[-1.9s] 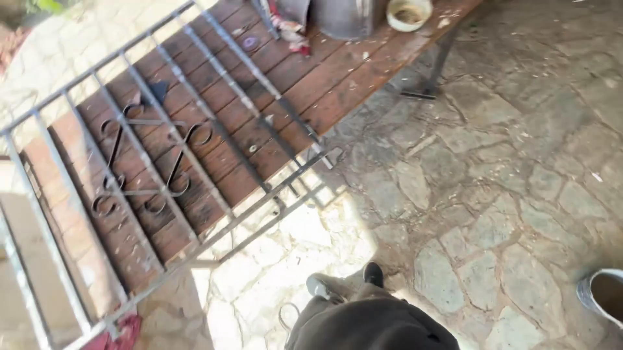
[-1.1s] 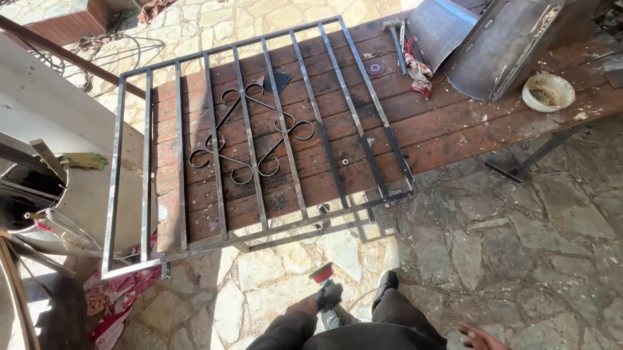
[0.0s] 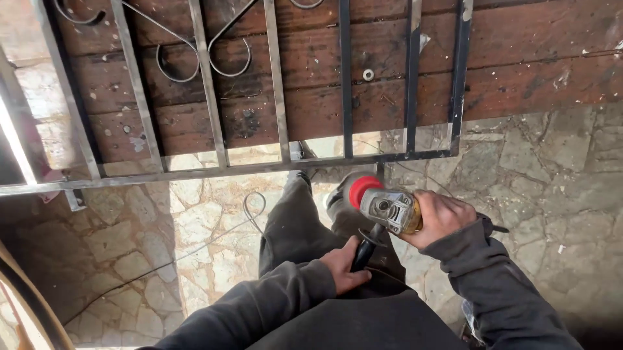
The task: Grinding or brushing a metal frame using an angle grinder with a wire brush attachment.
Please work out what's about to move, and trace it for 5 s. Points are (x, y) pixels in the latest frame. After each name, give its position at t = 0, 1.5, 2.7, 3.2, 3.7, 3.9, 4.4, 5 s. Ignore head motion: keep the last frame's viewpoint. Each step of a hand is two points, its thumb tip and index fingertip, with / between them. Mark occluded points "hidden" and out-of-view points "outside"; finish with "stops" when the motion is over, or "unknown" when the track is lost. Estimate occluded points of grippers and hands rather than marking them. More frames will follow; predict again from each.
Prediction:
angle grinder with red wire cup brush: (389, 208) (379, 206) (389, 241) (388, 243) (384, 238) (385, 242) (395, 242) (386, 238)
left hand: (368, 275)/(361, 250) (338, 242)/(338, 227) (368, 293)/(361, 277) (376, 300)/(372, 280) (375, 294)/(375, 269) (377, 299)/(375, 278) (385, 300)/(376, 284) (374, 288)/(369, 272)
right hand: (395, 229)/(416, 193) (373, 212)/(399, 191) (393, 237)/(405, 210) (385, 240)/(396, 207) (387, 236)/(391, 209) (387, 239)/(391, 209) (395, 236)/(398, 210) (389, 231)/(393, 206)

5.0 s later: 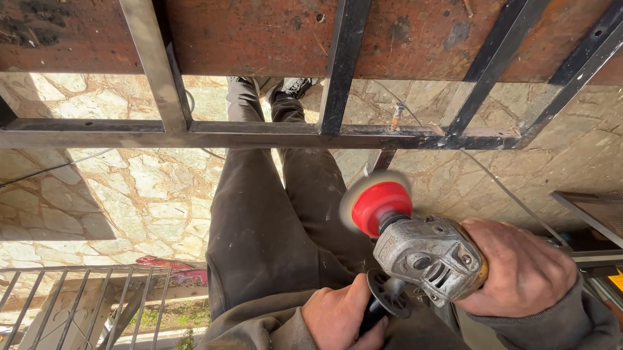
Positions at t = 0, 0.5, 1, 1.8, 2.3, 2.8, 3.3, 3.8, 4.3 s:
angle grinder with red wire cup brush: (425, 255) (424, 253) (431, 250) (435, 245) (443, 246) (458, 238) (458, 239) (462, 244) (468, 240)
left hand: (379, 324)/(373, 291) (378, 325)/(371, 292) (387, 329)/(375, 286) (390, 330)/(380, 276) (384, 320)/(380, 280) (401, 323)/(386, 279) (385, 316)/(389, 275) (392, 314)/(393, 280) (397, 315)/(401, 283)
right hand: (441, 251)/(476, 219) (440, 255)/(473, 217) (441, 255)/(478, 212) (449, 252)/(483, 202) (459, 249)/(496, 197) (463, 252)/(509, 196) (464, 253)/(511, 192) (475, 253)/(511, 197) (463, 259)/(519, 196)

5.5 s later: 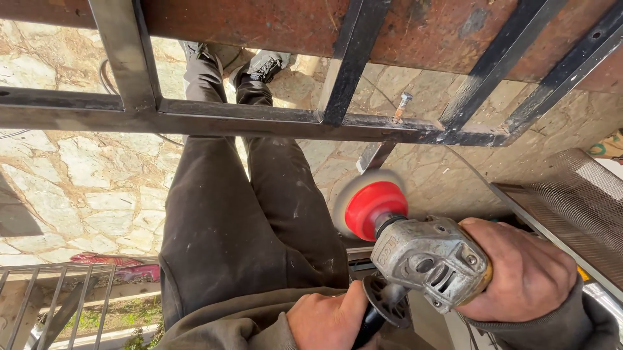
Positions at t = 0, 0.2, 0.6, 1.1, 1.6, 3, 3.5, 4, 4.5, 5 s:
angle grinder with red wire cup brush: (426, 257) (425, 262) (428, 250) (435, 249) (444, 240) (400, 215) (398, 212) (404, 211) (396, 215) (406, 217)
left hand: (370, 329)/(359, 300) (362, 326)/(356, 291) (361, 328)/(358, 301) (368, 326)/(359, 295) (367, 327)/(351, 286) (342, 274)/(312, 232) (341, 282)/(305, 228) (339, 269)/(306, 214) (325, 274)/(295, 221) (335, 266)/(306, 233)
right hand: (441, 259)/(476, 217) (435, 264)/(471, 221) (437, 264)/(477, 222) (440, 256)/(481, 214) (437, 254)/(492, 207) (396, 235)/(450, 206) (407, 233)/(454, 200) (415, 228)/(458, 198) (416, 226)/(458, 197) (415, 232)/(454, 203)

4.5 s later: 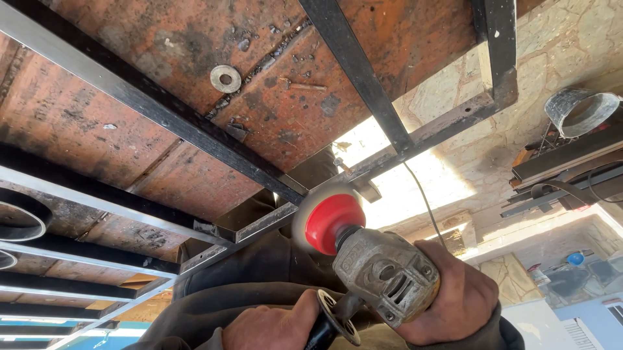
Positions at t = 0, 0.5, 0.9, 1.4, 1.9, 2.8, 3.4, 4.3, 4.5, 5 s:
angle grinder with red wire cup brush: (383, 269) (400, 265) (388, 263) (397, 255) (413, 249) (436, 246) (446, 240) (440, 246) (499, 222) (505, 236)
left hand: (315, 339)/(309, 291) (323, 332)/(319, 298) (322, 338)/(313, 293) (325, 341)/(313, 293) (345, 344)/(323, 288) (368, 336)/(346, 288) (377, 333)/(353, 283) (388, 321)/(375, 279) (413, 311)/(392, 272) (422, 318)/(409, 278)
right hand: (379, 290)/(429, 242) (385, 293)/(440, 243) (384, 289)/(433, 239) (389, 286)/(443, 233) (409, 277)/(464, 225) (434, 259)/(498, 219) (442, 252)/(509, 213) (461, 264)/(526, 215) (480, 251)/(560, 207) (482, 252)/(580, 219)

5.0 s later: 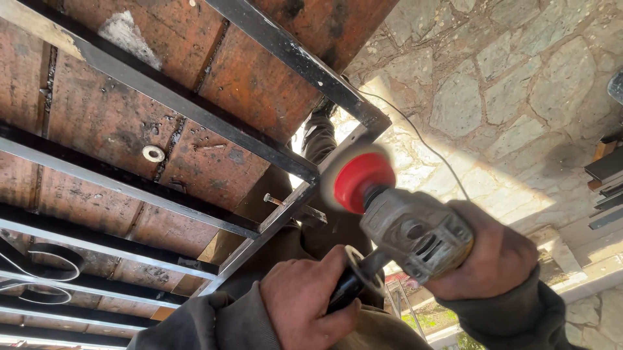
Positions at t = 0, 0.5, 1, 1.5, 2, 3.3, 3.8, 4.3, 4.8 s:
angle grinder with red wire cup brush: (412, 228) (409, 224) (423, 214) (420, 206) (427, 198) (415, 200) (422, 199) (426, 204) (369, 233)
left hand: (350, 308)/(342, 275) (360, 302)/(351, 267) (366, 304)/(352, 273) (364, 294)/(346, 267) (363, 291)/(348, 265) (370, 280)/(341, 265) (372, 282)/(345, 267) (373, 281)/(347, 264) (339, 305)/(324, 282)
right hand: (401, 246)/(461, 205) (414, 240)/(465, 195) (413, 240)/(478, 193) (413, 234)/(473, 185) (409, 242)/(470, 186) (399, 241)/(461, 186) (406, 245)/(468, 189) (402, 244)/(468, 194) (372, 251)/(402, 206)

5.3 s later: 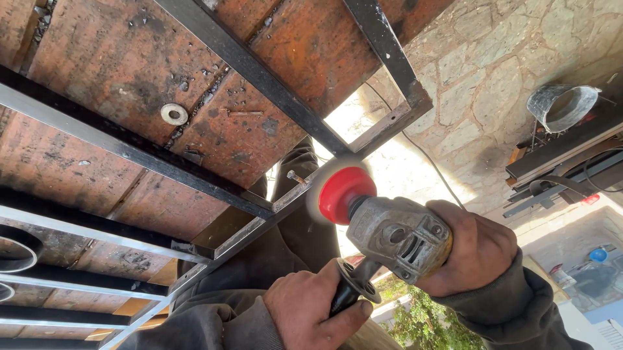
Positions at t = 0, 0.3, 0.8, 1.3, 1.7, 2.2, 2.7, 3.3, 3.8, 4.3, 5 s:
angle grinder with red wire cup brush: (394, 233) (408, 228) (419, 223) (438, 216) (455, 208) (470, 200) (468, 208) (389, 255) (395, 263) (407, 242) (414, 305)
left hand: (367, 309)/(354, 271) (379, 309)/(362, 275) (387, 303)/(367, 284) (401, 301)/(377, 280) (417, 295)/(393, 278) (424, 286)/(396, 266) (423, 294)/(399, 274) (376, 328)/(375, 310) (376, 333)/(367, 313) (372, 325)/(353, 296) outside/(383, 331)
right hand: (398, 249)/(442, 201) (396, 256)/(450, 200) (406, 254)/(467, 199) (420, 249)/(489, 195) (430, 236)/(506, 186) (436, 235)/(512, 180) (439, 236)/(509, 182) (404, 256)/(443, 216) (395, 264)/(438, 232) (396, 239)/(450, 203) (423, 306)/(437, 294)

